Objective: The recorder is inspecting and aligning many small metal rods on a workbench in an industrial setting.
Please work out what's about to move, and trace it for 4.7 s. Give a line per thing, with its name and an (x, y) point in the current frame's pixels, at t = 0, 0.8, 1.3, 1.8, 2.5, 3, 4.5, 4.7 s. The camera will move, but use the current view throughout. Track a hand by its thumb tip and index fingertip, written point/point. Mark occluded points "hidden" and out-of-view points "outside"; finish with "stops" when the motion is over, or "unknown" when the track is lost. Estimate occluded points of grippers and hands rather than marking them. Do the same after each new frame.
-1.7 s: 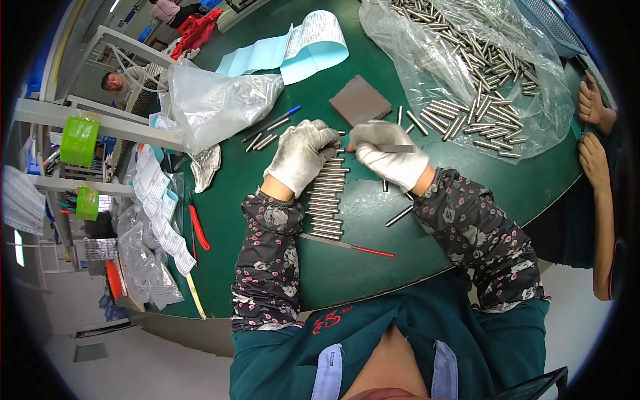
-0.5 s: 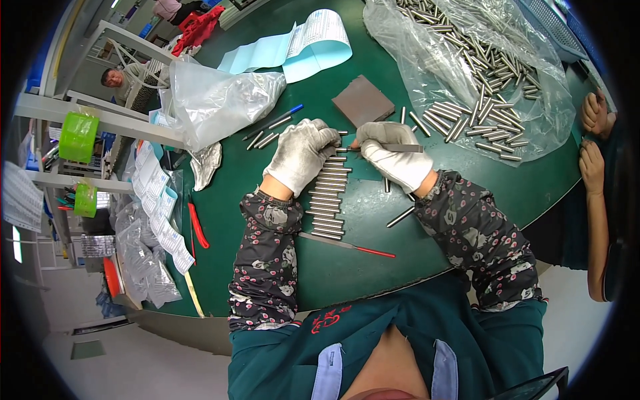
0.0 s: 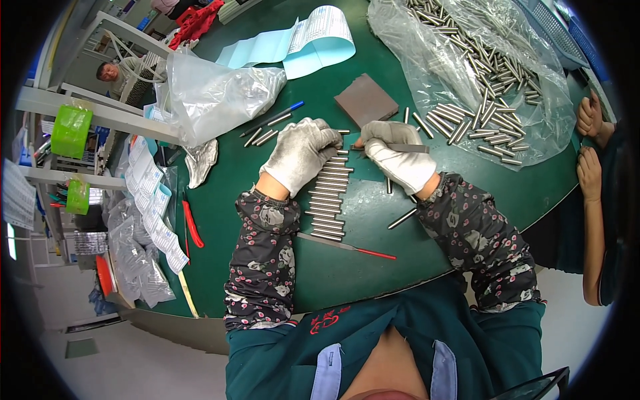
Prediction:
small steel rod: (343, 132) (339, 147) (340, 146) (341, 147) (342, 148) (345, 144) (339, 144) (339, 145)
right hand: (369, 144)/(362, 147) (368, 143)/(359, 145) (365, 143)/(358, 143) (371, 141)/(361, 145) (362, 141)/(356, 143) (357, 144)/(340, 139) (377, 139)/(369, 141) (378, 139)/(369, 141)

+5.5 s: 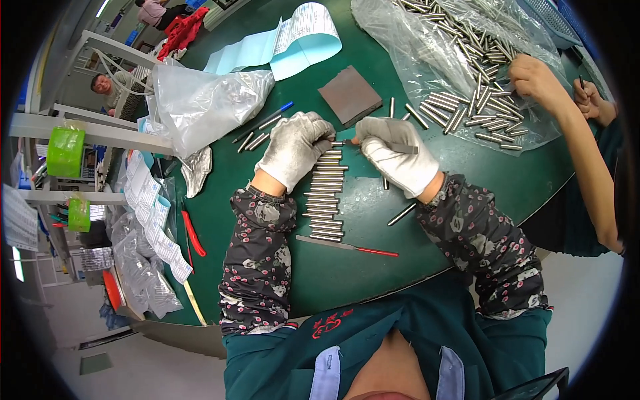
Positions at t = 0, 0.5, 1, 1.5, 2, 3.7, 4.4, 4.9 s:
flat gray metal scraper blade: (388, 146) (386, 148) (385, 139) (386, 139) (387, 139) (386, 135) stops
right hand: (366, 140)/(359, 142) (370, 140)/(364, 143) (368, 132)/(359, 136) (368, 134)/(358, 136) (370, 134)/(361, 136) (369, 130)/(360, 136) (363, 134)/(358, 140) (368, 126)/(363, 136)

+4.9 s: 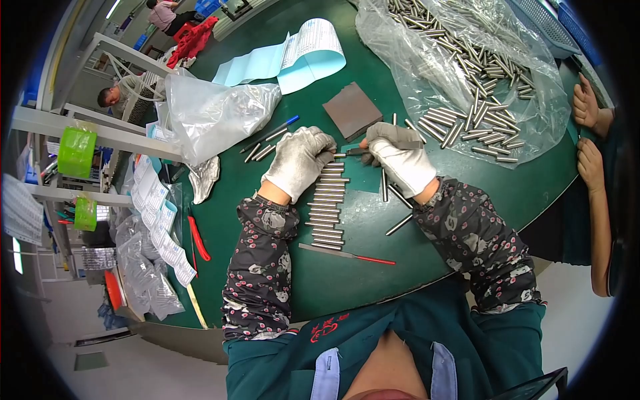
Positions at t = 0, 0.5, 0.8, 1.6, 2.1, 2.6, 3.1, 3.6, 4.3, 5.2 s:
flat gray metal scraper blade: (388, 147) (388, 148) (385, 151) (380, 140) (393, 151) (387, 151) (387, 151) (380, 163) (383, 158) (387, 151)
pair of small steel rods: (263, 153) (263, 153) (263, 153) (263, 153) (263, 153) (263, 153) (263, 153) (269, 148) (311, 148) (336, 149)
left hand: (328, 157)/(330, 149) (328, 156)/(331, 148) (329, 155)/(331, 149) (332, 152)/(336, 146) (329, 154)/(332, 146) (329, 154)/(331, 146) (327, 156)/(332, 149) (267, 154)/(268, 143) (307, 152)/(312, 137) unknown
right hand: (370, 141)/(365, 150) (372, 141)/(365, 150) (368, 145)/(363, 151) (358, 147)/(358, 153) (376, 145)/(369, 149) (370, 146)/(363, 149) (371, 147)/(364, 149) (363, 159)/(362, 157) (367, 157)/(359, 156) (368, 148)/(362, 149)

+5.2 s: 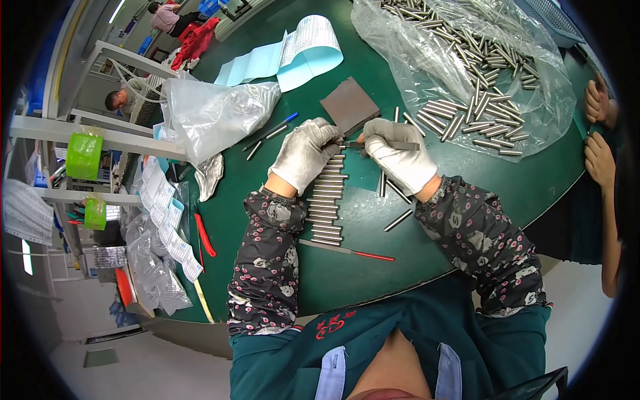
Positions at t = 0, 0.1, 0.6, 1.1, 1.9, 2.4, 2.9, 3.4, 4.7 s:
flat gray metal scraper blade: (386, 145) (387, 145) (382, 140) (391, 143) (389, 143) (387, 144) (377, 143) (377, 132) (363, 127)
right hand: (367, 142)/(361, 144) (369, 142)/(362, 143) (364, 142)/(358, 146) (374, 140)/(366, 143) (372, 138)/(364, 141) (370, 140)/(364, 144) (358, 144)/(352, 146) (356, 135)/(353, 141) (363, 95)/(351, 103)

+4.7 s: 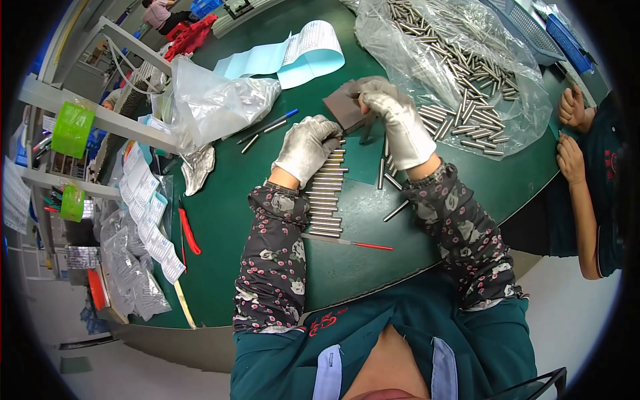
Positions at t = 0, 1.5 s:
flat gray metal scraper blade: (368, 124) (355, 136)

